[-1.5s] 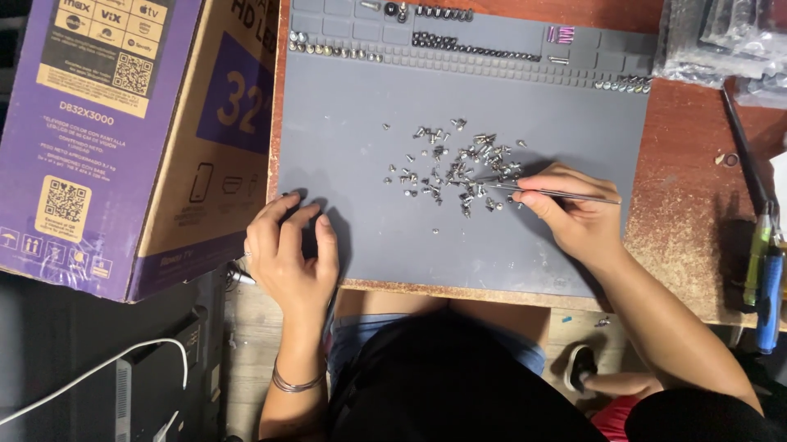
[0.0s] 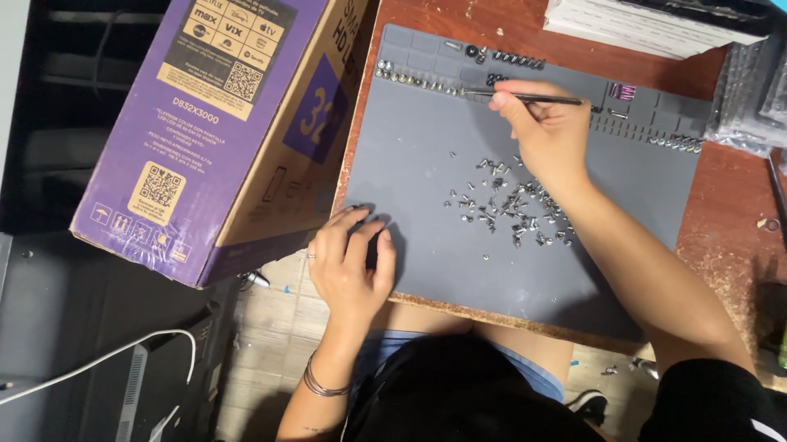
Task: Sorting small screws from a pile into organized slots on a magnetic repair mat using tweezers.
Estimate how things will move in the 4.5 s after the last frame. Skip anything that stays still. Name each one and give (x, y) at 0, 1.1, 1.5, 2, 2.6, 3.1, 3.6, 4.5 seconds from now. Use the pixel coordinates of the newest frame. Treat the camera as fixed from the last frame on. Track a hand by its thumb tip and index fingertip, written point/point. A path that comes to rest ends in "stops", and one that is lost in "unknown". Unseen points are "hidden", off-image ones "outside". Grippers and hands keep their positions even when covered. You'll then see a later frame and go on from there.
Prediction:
metal tweezers: (526, 97) (511, 97) (508, 95) (516, 90) (481, 54) (449, 60) (453, 63) (490, 84)
small silver screw: (464, 92) (454, 93) (453, 92) (455, 90) (420, 61) (391, 69) stops
right hand: (500, 93)/(498, 90) (482, 95)/(486, 90) (482, 93)/(483, 102) (484, 88)/(486, 86) (455, 54)/(454, 53) (423, 62)/(424, 60) (427, 65)/(430, 59) (459, 84)/(462, 80)

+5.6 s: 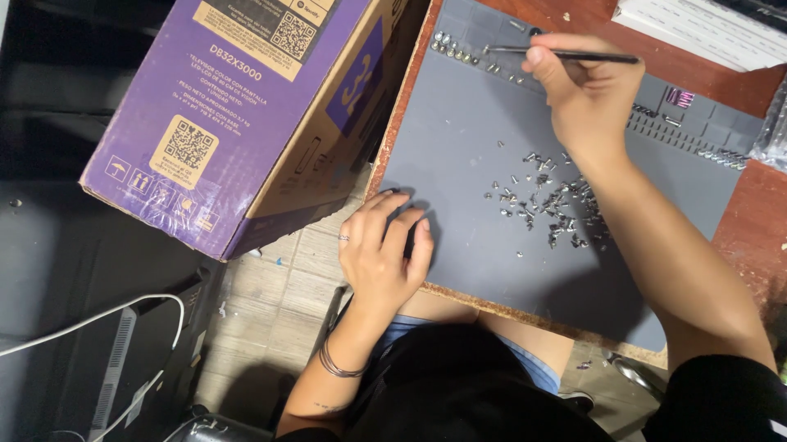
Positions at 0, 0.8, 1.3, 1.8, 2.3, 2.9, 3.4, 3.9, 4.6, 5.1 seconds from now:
metal tweezers: (563, 54) (539, 46) (570, 75) (566, 71) (559, 45) (543, 49) (681, 197) (650, 259) (649, 254) (661, 237)
small silver screw: (487, 49) (465, 44) (463, 47) (463, 47) (463, 47) (463, 47) hidden hidden hidden hidden
small silver screw: (493, 68) (493, 68) (493, 68) (494, 67) (483, 44) (470, 46) hidden hidden hidden hidden
left hand: (420, 218)/(421, 214) (422, 218)/(422, 213) (422, 218)/(423, 214) (422, 218)/(423, 214) (422, 220)/(422, 215) (421, 219)/(421, 214) (426, 218)/(425, 212) (434, 217)/(431, 213) stops
right hand: (535, 45)/(535, 43) (509, 44)/(511, 38) (536, 68)/(541, 64) (535, 66)/(537, 61) (530, 38)/(531, 36) (516, 45)/(517, 39) (643, 189)/(645, 186) (622, 251)/(628, 242) (621, 245)/(628, 237) (634, 231)/(639, 220)

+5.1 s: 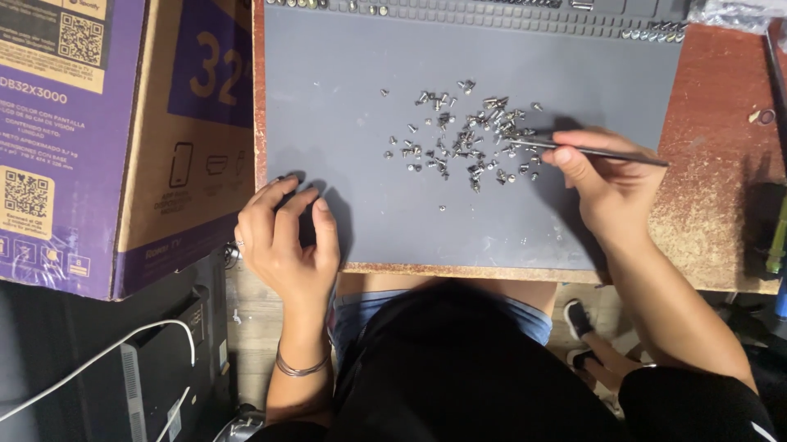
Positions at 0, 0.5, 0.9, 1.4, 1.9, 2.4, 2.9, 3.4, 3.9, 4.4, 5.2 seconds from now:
metal tweezers: (588, 151) (607, 154) (593, 174) (573, 163) (568, 151) (585, 71) outside outside (484, 1) (629, 184) (648, 194)
small silver screw: hidden hidden hidden (497, 148) (495, 143) (465, 85) (341, 5) (342, 7) hidden hidden hidden
right hand: (558, 151)/(561, 137) (572, 153)/(577, 143) (548, 168)/(552, 163) (531, 163)/(531, 158) (526, 155)/(530, 153) (545, 72)/(544, 72) outside outside (445, 0)/outside (598, 184)/(597, 180) (614, 189)/(615, 188)

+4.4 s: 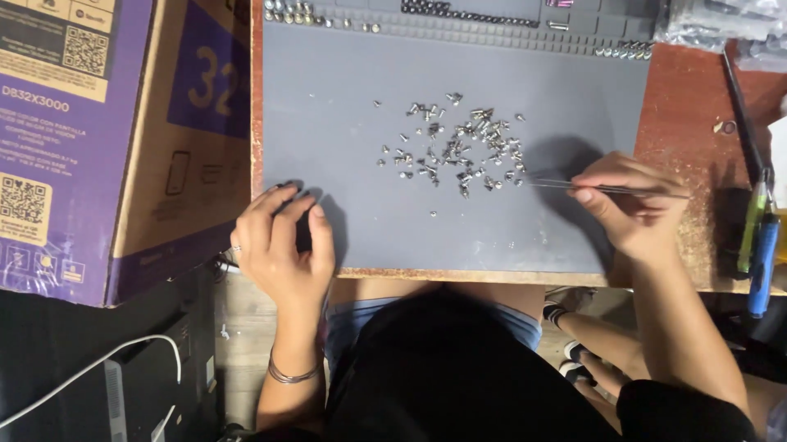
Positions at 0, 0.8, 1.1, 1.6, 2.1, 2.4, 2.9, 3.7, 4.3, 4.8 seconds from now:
metal tweezers: (607, 189) (626, 199) (601, 231) (606, 235) (613, 215) (613, 205) (607, 204) (490, 35) (407, 13) (408, 15)
small silver screw: (519, 182) (519, 182) (519, 182) (519, 182) (519, 182) (519, 182) (526, 203) (388, 49) (321, 29) (323, 29)
right hand: (579, 190)/(579, 186) (594, 194)/(596, 194) (577, 226)/(576, 229) (578, 228)/(581, 225) (583, 222)/(581, 216) (587, 218)/(581, 209) (577, 220)/(570, 207) (461, 33)/(460, 28) (377, 12)/(379, 16) (378, 15)/(380, 16)

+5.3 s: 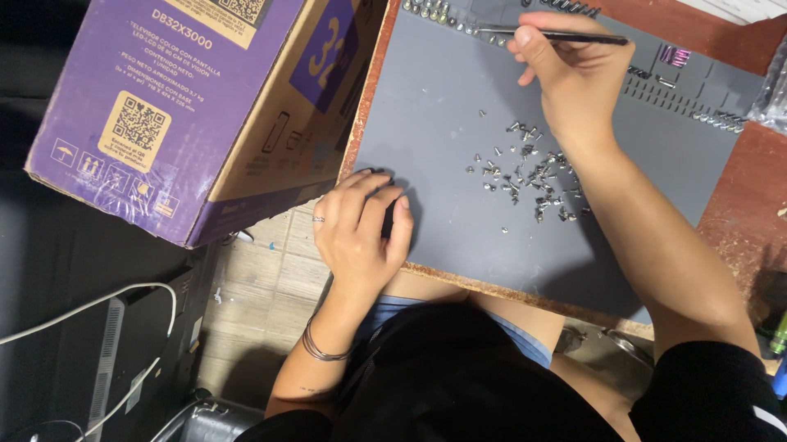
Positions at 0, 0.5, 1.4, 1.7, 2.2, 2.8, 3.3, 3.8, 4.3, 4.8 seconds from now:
metal tweezers: (552, 34) (545, 33) (535, 10) (551, 14) (549, 28) (553, 20) (549, 28) (550, 30) (550, 30) (537, 21)
right hand: (522, 27)/(522, 25) (513, 26)/(514, 24) (505, 4)/(502, 20) (519, 7)/(517, 16) (517, 21)/(516, 22) (521, 12)/(520, 24) (521, 20)/(518, 31) (517, 21)/(518, 32) (520, 21)/(517, 32) (510, 15)/(509, 17)

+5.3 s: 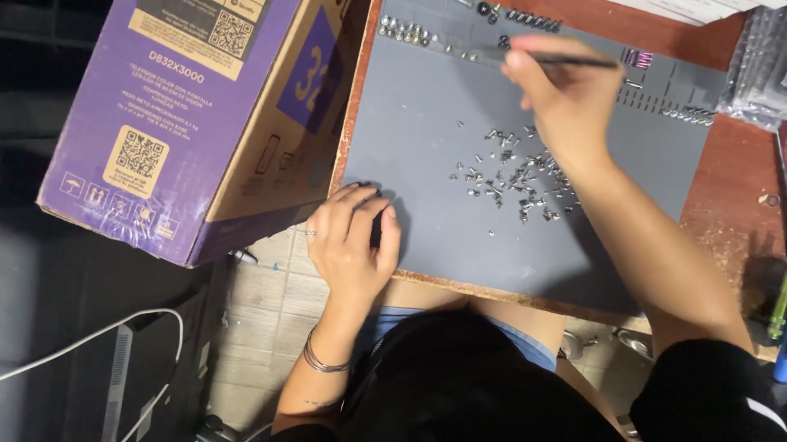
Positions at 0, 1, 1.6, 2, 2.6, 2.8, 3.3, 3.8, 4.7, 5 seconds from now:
metal tweezers: (545, 56) (575, 205) (582, 169) (517, 62) (493, 44) (490, 46) (480, 55) (580, 64) (619, 227) (616, 226)
small silver screw: hidden (504, 191) (500, 148) (459, 41) (448, 39) (447, 39) hidden hidden hidden hidden
right hand: (512, 53)/(515, 47) (537, 197)/(539, 199) (549, 162)/(551, 162) (489, 54)/(486, 58) (488, 41)/(475, 42) (486, 44)/(475, 45) (487, 38)/(482, 56) (526, 66)/(535, 51) (583, 225)/(587, 216) (579, 223)/(583, 214)

